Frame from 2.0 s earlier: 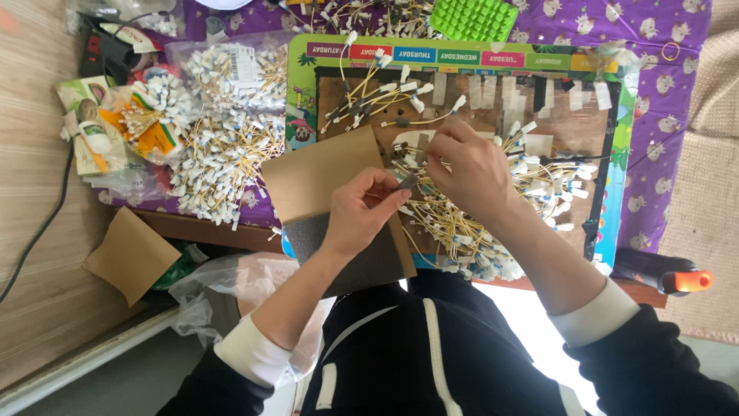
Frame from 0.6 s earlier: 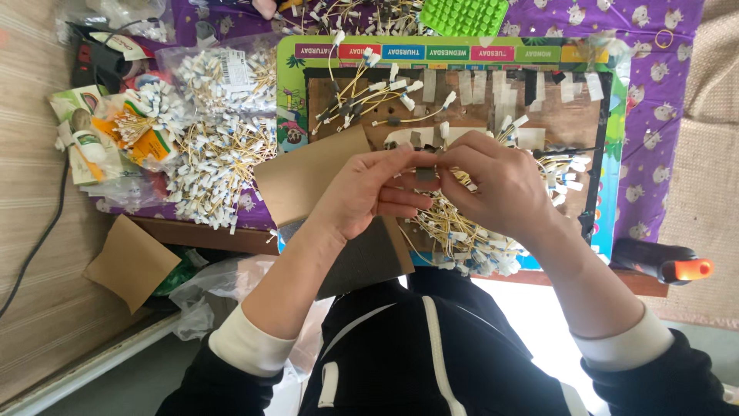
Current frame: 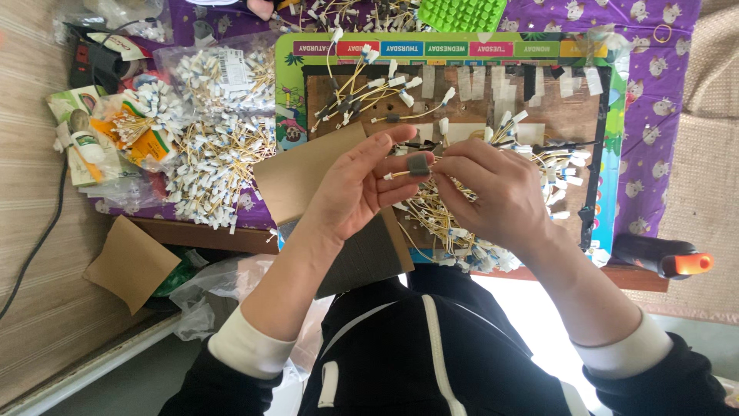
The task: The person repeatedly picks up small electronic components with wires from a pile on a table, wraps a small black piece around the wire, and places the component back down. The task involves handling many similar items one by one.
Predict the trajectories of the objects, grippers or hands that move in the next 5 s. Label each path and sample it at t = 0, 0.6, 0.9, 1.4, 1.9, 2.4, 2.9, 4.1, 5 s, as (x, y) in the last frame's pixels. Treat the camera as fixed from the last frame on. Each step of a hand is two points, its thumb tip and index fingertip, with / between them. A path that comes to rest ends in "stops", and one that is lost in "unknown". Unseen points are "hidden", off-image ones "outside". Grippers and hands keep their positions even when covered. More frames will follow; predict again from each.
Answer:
yellow wire with white connectors: (425, 172) (428, 185) (343, 73) hidden hidden hidden hidden hidden hidden
yellow wire with white connectors: hidden hidden hidden hidden (415, 146) (405, 145) (405, 144) (423, 147) (436, 164)
small black foam strip: hidden hidden hidden hidden hidden (396, 175) (381, 169) (413, 137) (420, 161)
left hand: (389, 148)/(411, 132) (428, 195)/(435, 172) (326, 79)/(328, 70) (355, 219)/(366, 201) (356, 219)/(356, 212) (398, 187)/(386, 161) (384, 179)/(379, 152) (413, 148)/(414, 162) (420, 167)/(421, 136)
right hand: (436, 173)/(438, 167) (434, 182)/(429, 188) (419, 209)/(421, 204) (409, 233)/(412, 229) (426, 156)/(427, 146) (409, 145)/(410, 140) (410, 147)/(410, 140) (430, 153)/(430, 144) (438, 166)/(439, 159)

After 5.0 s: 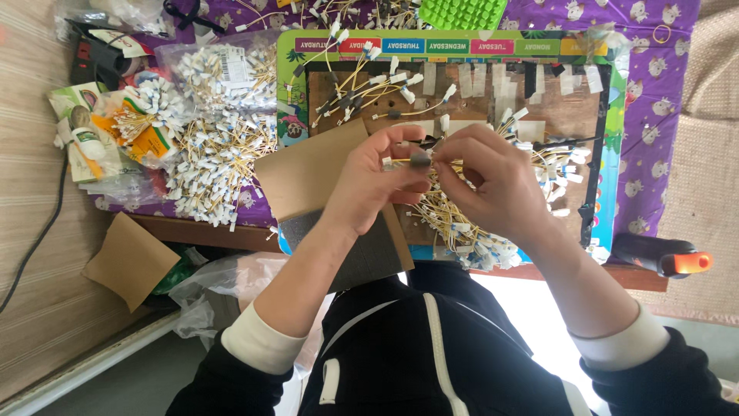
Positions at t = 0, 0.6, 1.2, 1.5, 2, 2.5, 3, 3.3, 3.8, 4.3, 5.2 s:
yellow wire with white connectors: (436, 163) (429, 167) (352, 79) hidden hidden hidden hidden hidden hidden hidden hidden
small black foam strip: (420, 161) (427, 167) (331, 99) hidden hidden hidden hidden hidden hidden hidden hidden
yellow wire with white connectors: hidden hidden hidden hidden hidden (413, 143) (399, 141) (410, 146) (424, 145) (424, 148) (427, 151)
small black foam strip: hidden hidden hidden hidden hidden (358, 209) (394, 180) (408, 169) (413, 150) (415, 139) (418, 153)
left hand: (421, 166)/(422, 135) (426, 183)/(433, 117) (346, 100)/(330, 70) (354, 213)/(362, 195) (346, 221)/(348, 209) (353, 213)/(347, 202) (391, 191)/(382, 174) (398, 180)/(402, 170) (406, 160)/(411, 160) (412, 146)/(413, 163) (420, 165)/(421, 133)
right hand: (439, 165)/(439, 158) (443, 170)/(443, 171) (453, 198)/(452, 192) (428, 194)/(426, 190) (419, 196)/(423, 192) (424, 146)/(422, 137) (406, 143)/(407, 138) (417, 152)/(413, 146) (430, 152)/(433, 141) (434, 150)/(433, 143) (437, 153)/(439, 151)

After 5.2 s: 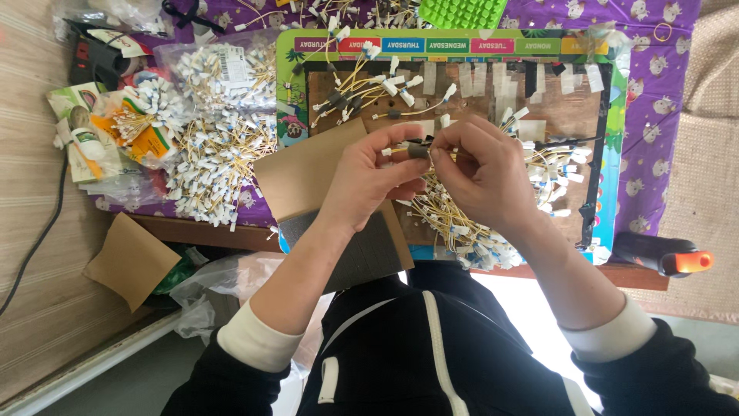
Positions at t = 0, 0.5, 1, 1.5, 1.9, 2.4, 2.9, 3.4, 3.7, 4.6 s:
yellow wire with white connectors: (427, 150) (429, 156) (354, 75) hidden hidden hidden hidden hidden hidden hidden
yellow wire with white connectors: hidden hidden hidden (444, 181) (401, 139) (424, 143) (426, 143) (435, 139) (433, 148) (428, 176)
small black foam strip: hidden hidden hidden hidden (338, 222) (414, 163) (415, 149) (422, 136) (427, 149) (426, 174)
left hand: (420, 164)/(421, 131) (417, 166)/(419, 109) (350, 78)/(344, 60) (335, 225)/(344, 207) (333, 221)/(334, 207) (408, 174)/(403, 172) (410, 157)/(407, 163) (393, 152)/(417, 168) (400, 139)/(429, 146) (427, 188)/(436, 140)
right hand: (437, 152)/(439, 150) (444, 158)/(443, 161) (453, 152)/(451, 147) (438, 174)/(436, 169) (408, 140)/(407, 136) (435, 147)/(431, 131) (432, 149)/(433, 134) (445, 137)/(444, 132) (442, 157)/(441, 152) (448, 176)/(449, 179)

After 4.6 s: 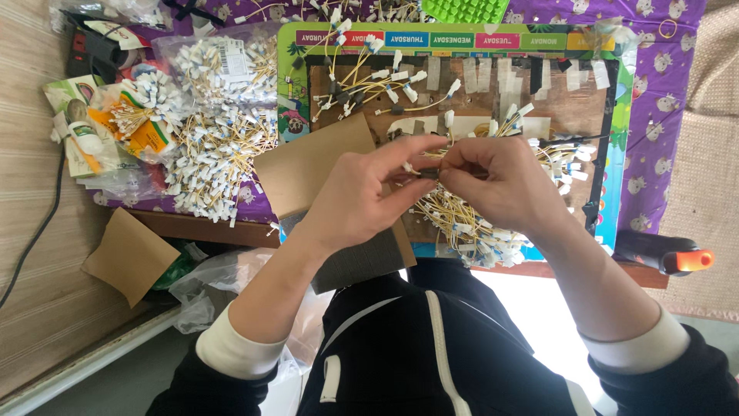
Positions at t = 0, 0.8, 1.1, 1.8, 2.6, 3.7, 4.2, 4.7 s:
yellow wire with white connectors: (430, 174) (335, 51) hidden hidden hidden hidden hidden hidden
yellow wire with white connectors: hidden hidden hidden (411, 137) (421, 137) (440, 137) (433, 160) (437, 164)
small black foam strip: hidden hidden hidden hidden (414, 152) (425, 135) (423, 160) (428, 164)
left hand: (429, 187)/(439, 137) (338, 85)/(329, 61) (324, 209)/(334, 185) (320, 227)/(322, 213) (405, 163)/(405, 158) (383, 141)/(419, 158) (424, 170)/(425, 144) (412, 162)/(419, 130)
right hand: (450, 174)/(452, 177) (452, 153)/(447, 150) (427, 161)/(426, 157) (422, 136)/(422, 133) (432, 142)/(432, 128) (451, 138)/(449, 137) (444, 162)/(444, 158) (441, 170)/(444, 171)

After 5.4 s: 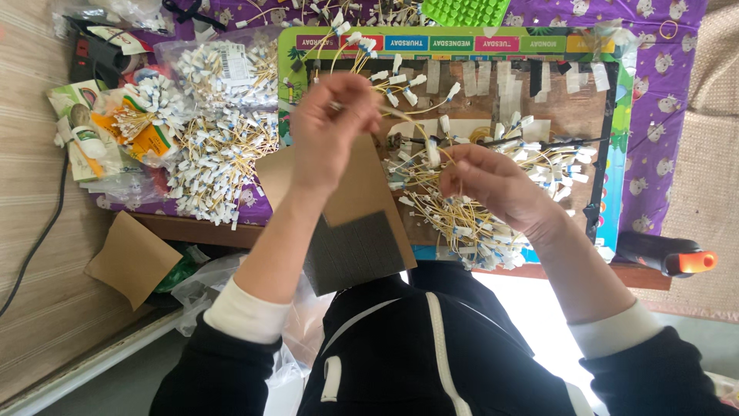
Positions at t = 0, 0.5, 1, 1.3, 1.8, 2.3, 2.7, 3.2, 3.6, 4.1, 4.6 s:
yellow wire with white connectors: (404, 118) (359, 61) hidden hidden hidden hidden hidden hidden hidden hidden hidden
yellow wire with white connectors: hidden hidden (396, 135) (405, 144) (420, 143) (426, 144) (426, 145) (437, 138) (435, 165) (437, 163) (438, 179)
small black foam strip: hidden hidden hidden hidden (310, 234) (416, 155) (416, 150) (421, 144) (425, 172) (423, 159) hidden
left hand: (371, 93)/(370, 90) (336, 84)/(334, 69) (328, 232)/(334, 213) (305, 230)/(323, 211) (309, 238)/(310, 220) (411, 169)/(413, 162) (412, 157)/(413, 159) (391, 151)/(421, 173) (416, 168)/(429, 150) (393, 153)/(410, 127) (422, 178)/(433, 153)
right hand: (456, 165)/(432, 162) (442, 175)/(431, 160) (403, 140)/(403, 133) (407, 141)/(409, 132) (437, 146)/(433, 141) (437, 152)/(439, 138) (439, 152)/(437, 136) (446, 139)/(446, 138) (443, 160)/(443, 155) (441, 165)/(444, 161) (449, 171)/(449, 189)

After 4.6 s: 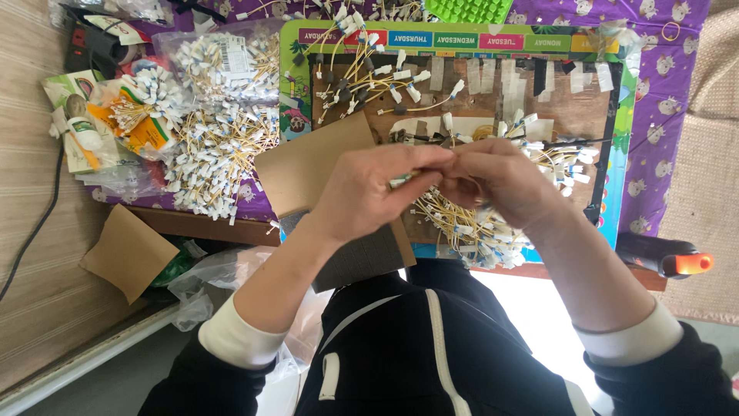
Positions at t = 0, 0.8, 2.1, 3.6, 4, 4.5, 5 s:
yellow wire with white connectors: hidden (406, 156) (403, 134) (432, 139) (435, 141) (433, 154) (430, 172)
small black foam strip: hidden hidden (393, 151) (420, 147) (425, 142) (424, 152) (422, 161)
left hand: (430, 175)/(441, 149) (304, 230)/(314, 203) (396, 165)/(389, 162) (413, 162)/(409, 165) (418, 153)/(409, 163) (395, 133)/(430, 145) (379, 129)/(414, 126)
right hand: (455, 168)/(455, 187) (419, 173)/(409, 166) (413, 142)/(414, 140) (439, 149)/(437, 134) (442, 143)/(444, 137) (445, 158)/(444, 152) (442, 174)/(445, 168)

